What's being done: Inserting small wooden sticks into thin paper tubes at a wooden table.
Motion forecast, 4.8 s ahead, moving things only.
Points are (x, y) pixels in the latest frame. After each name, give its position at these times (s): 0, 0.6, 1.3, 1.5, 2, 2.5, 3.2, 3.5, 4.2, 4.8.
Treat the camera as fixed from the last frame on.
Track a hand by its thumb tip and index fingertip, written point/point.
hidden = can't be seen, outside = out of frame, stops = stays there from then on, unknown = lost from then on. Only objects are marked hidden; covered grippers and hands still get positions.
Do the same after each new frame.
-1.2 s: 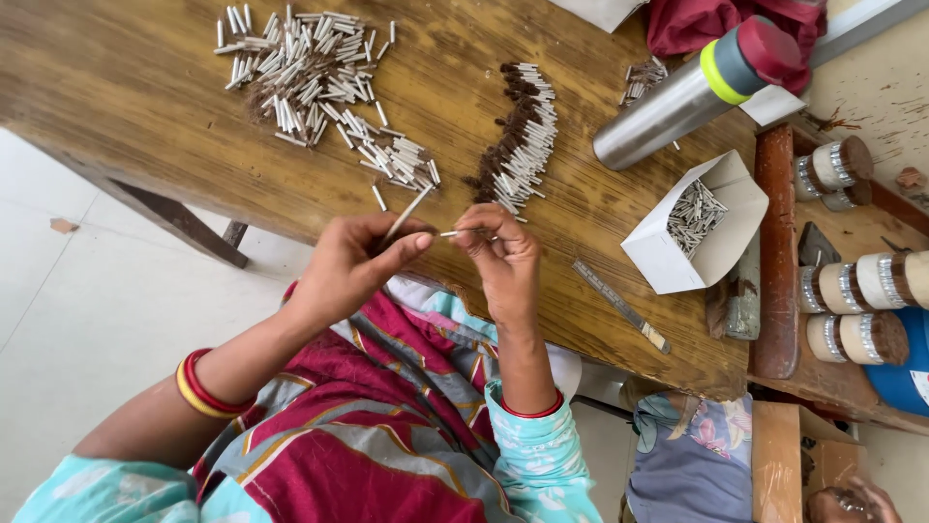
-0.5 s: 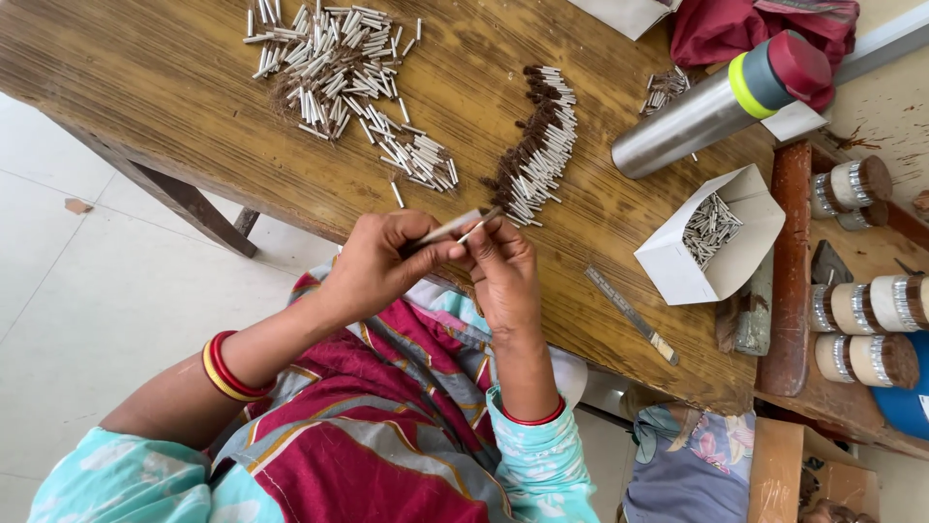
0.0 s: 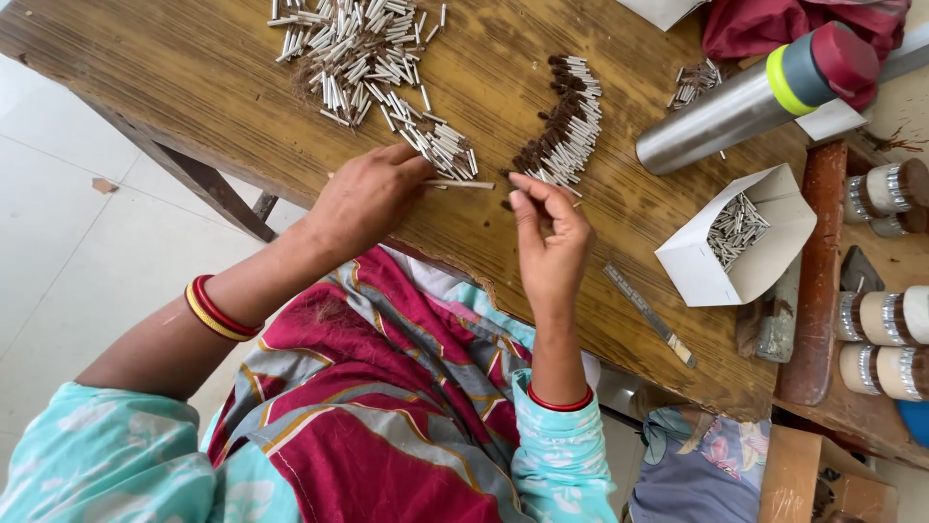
thin wooden stick: (436, 183) (450, 204) (444, 197) (447, 188) (460, 224) (455, 156) (448, 209) (406, 141) (396, 133) (438, 154)
small white tube with brown tuft: (462, 191) (517, 197) (477, 216) (480, 216) (497, 213) (486, 219) (492, 215) (533, 205) hidden hidden
left hand: (418, 192)/(426, 178) (425, 218)/(435, 197) (455, 225)/(460, 226) (458, 221)/(455, 243) (465, 244)/(451, 243) (468, 195)/(481, 188) (474, 232)/(472, 233) (452, 138)/(449, 138) (428, 142)/(431, 136) (457, 172)/(469, 176)
right hand: (516, 194)/(517, 176) (523, 202)/(516, 197) (473, 222)/(471, 213) (497, 214)/(490, 207) (499, 216)/(489, 211) (490, 220)/(488, 210) (507, 209)/(497, 203) (540, 187)/(535, 170) (503, 175)/(501, 162) (473, 213)/(474, 207)

